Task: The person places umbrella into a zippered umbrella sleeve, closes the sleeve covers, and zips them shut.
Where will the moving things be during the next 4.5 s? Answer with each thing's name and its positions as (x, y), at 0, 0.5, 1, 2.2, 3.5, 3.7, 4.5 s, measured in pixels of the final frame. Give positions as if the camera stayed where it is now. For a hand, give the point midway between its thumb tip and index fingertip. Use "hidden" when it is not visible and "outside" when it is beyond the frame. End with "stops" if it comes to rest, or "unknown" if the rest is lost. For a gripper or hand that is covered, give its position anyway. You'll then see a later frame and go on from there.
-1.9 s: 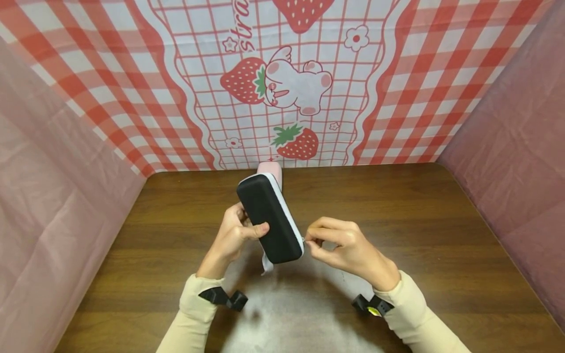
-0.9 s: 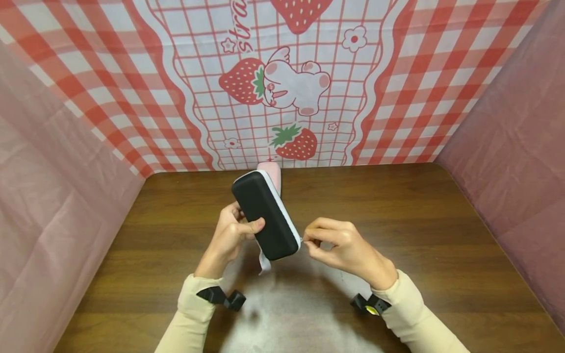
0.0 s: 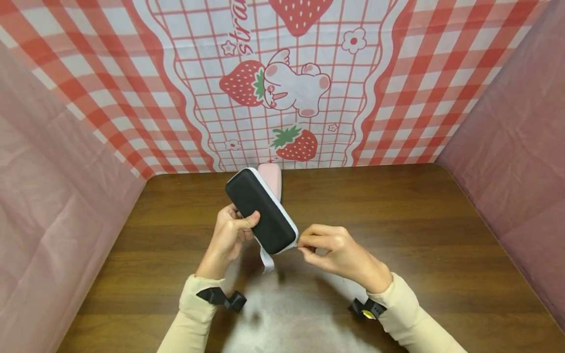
black zippered umbrella case: (261, 211) (269, 210) (280, 212) (287, 245) (282, 252) stops
left hand: (264, 209) (271, 210) (283, 213) (298, 238) (298, 252) (296, 253) (292, 252)
right hand: (306, 247) (305, 227) (309, 225) (303, 238) (307, 243) (308, 243) (314, 243)

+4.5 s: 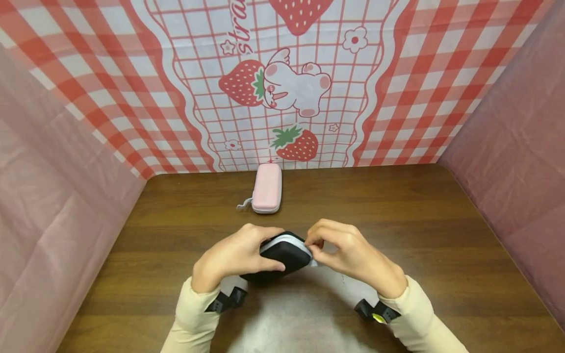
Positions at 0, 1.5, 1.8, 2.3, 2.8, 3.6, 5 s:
black zippered umbrella case: (277, 256) (273, 251) (273, 251) (274, 248) (285, 250) (301, 249) (317, 237)
left hand: (292, 254) (282, 242) (282, 240) (286, 241) (297, 251) (285, 240) (314, 224)
right hand: (314, 245) (318, 249) (315, 251) (317, 249) (304, 244) (329, 238) (330, 246)

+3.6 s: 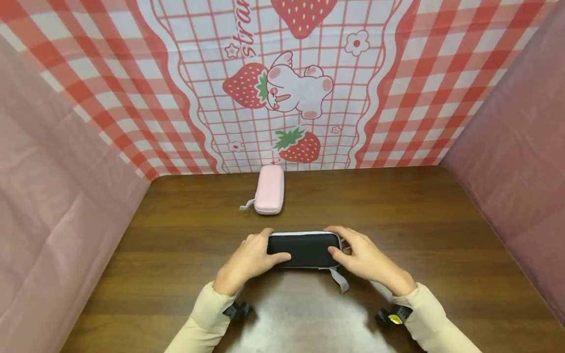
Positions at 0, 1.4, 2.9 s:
black zippered umbrella case: (304, 249) (320, 238) (312, 207)
left hand: (287, 240) (316, 225) (312, 203)
right hand: (332, 239) (332, 247) (325, 216)

